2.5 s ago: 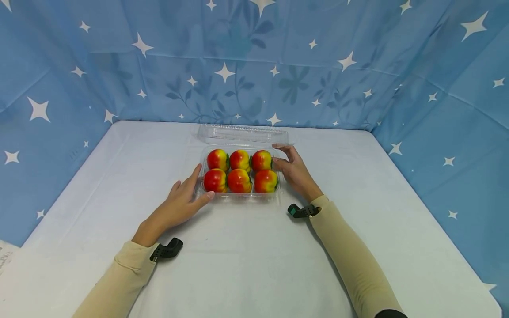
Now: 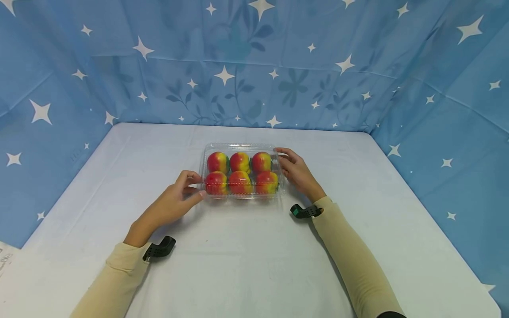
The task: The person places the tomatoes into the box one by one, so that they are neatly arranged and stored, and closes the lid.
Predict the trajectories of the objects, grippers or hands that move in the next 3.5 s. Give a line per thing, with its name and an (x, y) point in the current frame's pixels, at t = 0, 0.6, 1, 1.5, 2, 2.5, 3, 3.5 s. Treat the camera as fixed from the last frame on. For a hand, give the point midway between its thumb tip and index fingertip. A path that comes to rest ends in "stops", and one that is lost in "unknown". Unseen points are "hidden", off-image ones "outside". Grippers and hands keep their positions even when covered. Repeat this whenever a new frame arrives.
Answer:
right hand: (280, 153) (280, 153) (280, 154) (280, 154) (281, 154) (286, 167) (286, 180) (285, 181)

